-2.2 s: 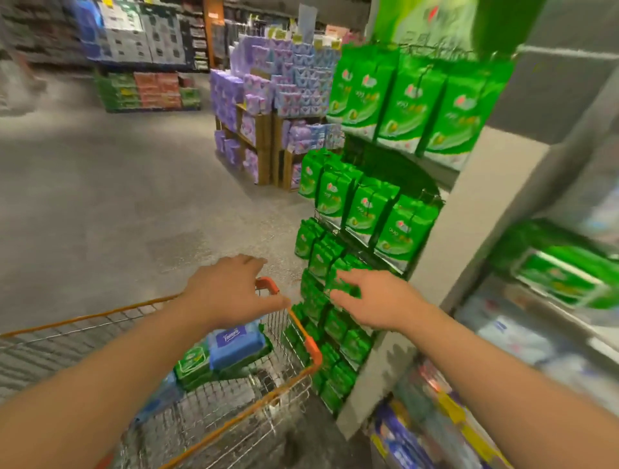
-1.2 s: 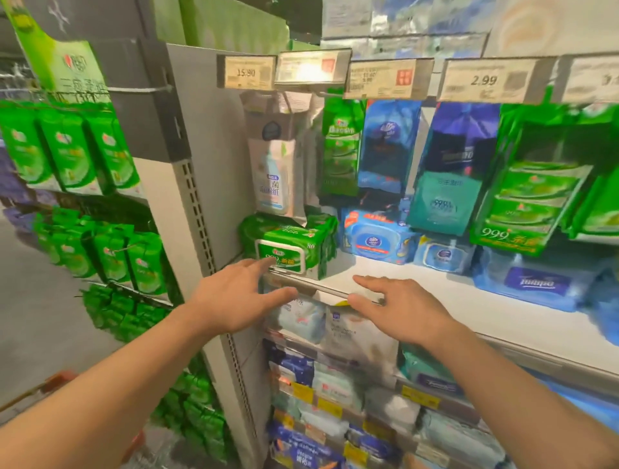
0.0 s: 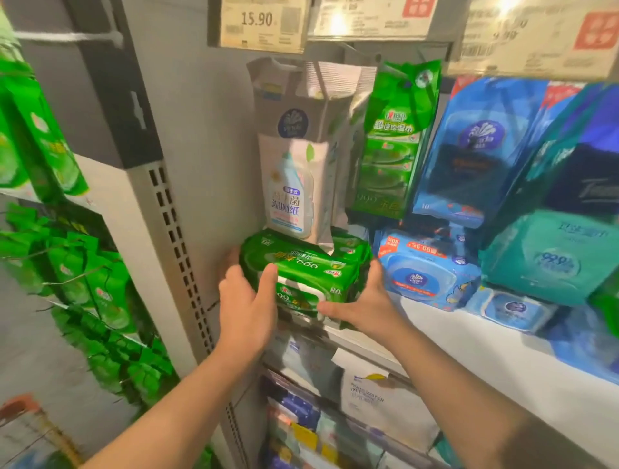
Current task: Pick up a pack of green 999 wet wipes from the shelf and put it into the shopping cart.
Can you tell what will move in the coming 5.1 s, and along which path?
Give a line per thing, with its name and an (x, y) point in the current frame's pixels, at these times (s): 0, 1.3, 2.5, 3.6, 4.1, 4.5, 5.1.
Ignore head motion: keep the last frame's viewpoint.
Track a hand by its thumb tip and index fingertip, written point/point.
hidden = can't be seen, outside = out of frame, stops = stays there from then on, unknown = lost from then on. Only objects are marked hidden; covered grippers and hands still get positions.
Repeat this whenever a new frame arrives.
green 999 wet wipes packs: (304, 274) (345, 294) (283, 404) outside outside outside outside
left hand: (270, 262)/(252, 261) (316, 330)/(318, 269) (241, 426)/(222, 372) unknown
right hand: (315, 308)/(362, 255) (368, 343)/(402, 270) (326, 431)/(291, 359) outside outside outside outside

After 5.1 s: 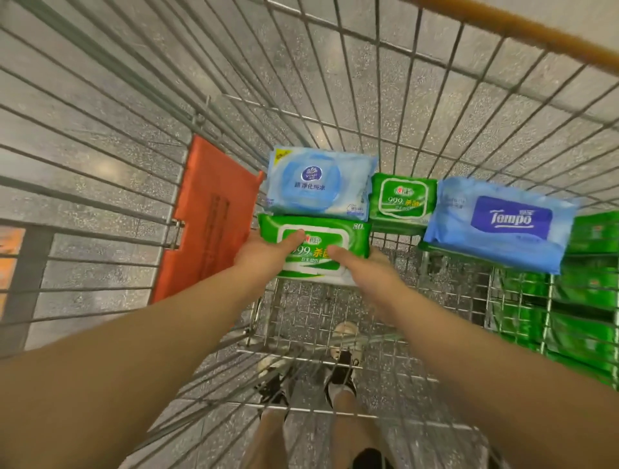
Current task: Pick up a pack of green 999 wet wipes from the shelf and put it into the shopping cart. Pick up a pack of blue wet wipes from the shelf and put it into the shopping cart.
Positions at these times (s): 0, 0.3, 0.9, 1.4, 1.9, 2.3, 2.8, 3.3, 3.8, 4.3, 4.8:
right hand: (319, 247)/(338, 248) (367, 251)/(374, 264) unknown

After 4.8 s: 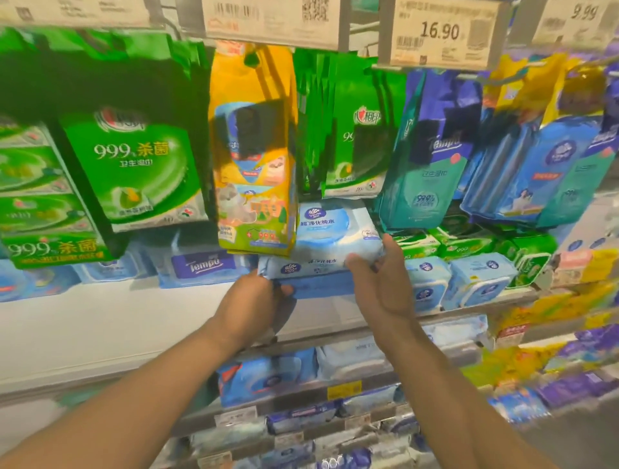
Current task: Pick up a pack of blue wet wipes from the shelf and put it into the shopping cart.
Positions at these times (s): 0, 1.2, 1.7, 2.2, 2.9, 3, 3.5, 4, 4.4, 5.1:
large blue wet wipes packs: (322, 248) (289, 268) (290, 272) (306, 281) (293, 372) (277, 389) outside hidden hidden hidden
left hand: (288, 286)/(275, 294) (221, 265)/(244, 276) (232, 245)/(262, 265) (241, 263)/(279, 271) (170, 355)/(238, 343) (139, 379)/(214, 357) unknown
right hand: (348, 256)/(371, 233) (343, 237)/(313, 243) (350, 221)/(310, 244) (358, 232)/(319, 233) (349, 315)/(305, 309) (336, 328)/(296, 327) unknown

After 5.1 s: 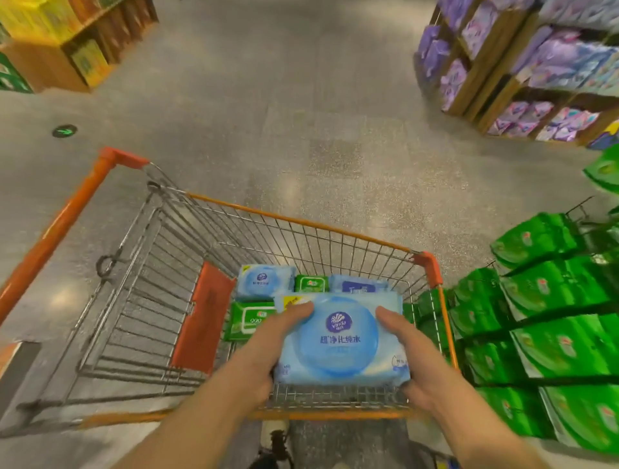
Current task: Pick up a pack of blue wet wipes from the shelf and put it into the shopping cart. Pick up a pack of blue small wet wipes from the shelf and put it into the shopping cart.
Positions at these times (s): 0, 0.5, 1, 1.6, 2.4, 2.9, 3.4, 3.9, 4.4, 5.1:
large blue wet wipes packs: (340, 340) (334, 342) (329, 345) (327, 335) (320, 325) stops
left hand: (317, 309)/(322, 312) (329, 324)/(325, 330) (321, 331)/(317, 329) (310, 319)/(317, 326) (284, 312)/(299, 320) (319, 306)/(311, 319) (363, 281)/(341, 246) outside/(613, 291) unknown
right hand: (371, 317)/(354, 310) (343, 326)/(346, 325) (338, 329)/(341, 330) (334, 333)/(337, 331) (331, 318)/(339, 320) (360, 313)/(360, 326) (412, 287)/(417, 270) outside unknown

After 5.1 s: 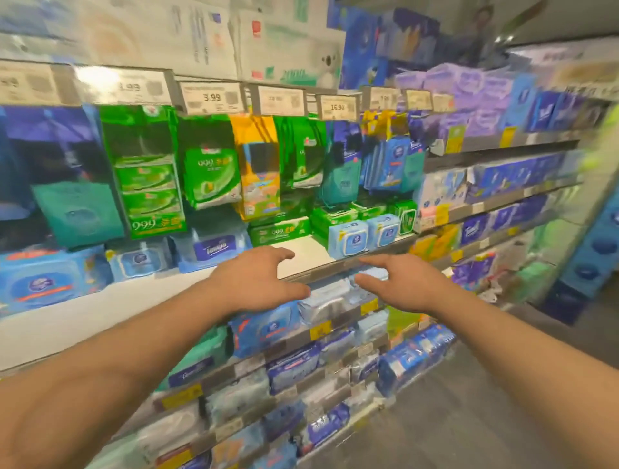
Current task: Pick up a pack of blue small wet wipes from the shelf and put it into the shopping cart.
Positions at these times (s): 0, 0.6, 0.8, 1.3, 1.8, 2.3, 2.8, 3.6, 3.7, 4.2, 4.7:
small blue wet wipes pack: (348, 239) (348, 239) (348, 239) (349, 242) (343, 245) (299, 253) (265, 308) outside outside hidden hidden
small blue wet wipes pack: (383, 231) (383, 231) (383, 231) (378, 232) (379, 234) (350, 229) (266, 273) outside hidden hidden hidden
left hand: (310, 292)/(293, 253) (359, 245)/(350, 221) (360, 231)/(350, 216) (357, 241)/(340, 228) (354, 242)/(339, 223) (321, 220)/(317, 228) (264, 268)/(257, 274) unknown
right hand: (352, 277)/(356, 257) (397, 234)/(398, 224) (395, 228)/(394, 213) (382, 243)/(372, 211) (385, 242)/(376, 223) (351, 231)/(339, 213) (250, 258)/(245, 253) outside unknown

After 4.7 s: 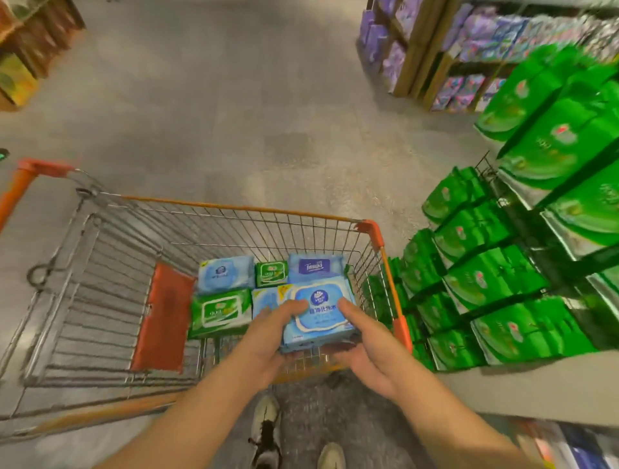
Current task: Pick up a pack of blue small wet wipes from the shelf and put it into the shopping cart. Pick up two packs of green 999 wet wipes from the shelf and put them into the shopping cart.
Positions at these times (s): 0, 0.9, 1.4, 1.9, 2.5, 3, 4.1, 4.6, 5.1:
small blue wet wipes pack: (319, 309) (341, 299) (338, 300) (331, 302) (334, 304) (334, 304) (334, 304) hidden hidden
left hand: (317, 305)/(307, 303) (338, 292)/(335, 303) (335, 296)/(329, 304) (328, 304)/(333, 310) (338, 280)/(334, 299) (329, 224)/(302, 202) outside unknown
right hand: (335, 302)/(322, 305) (340, 296)/(342, 308) (337, 296)/(335, 310) (332, 295)/(344, 304) (343, 295)/(349, 302) (361, 217)/(367, 214) outside unknown

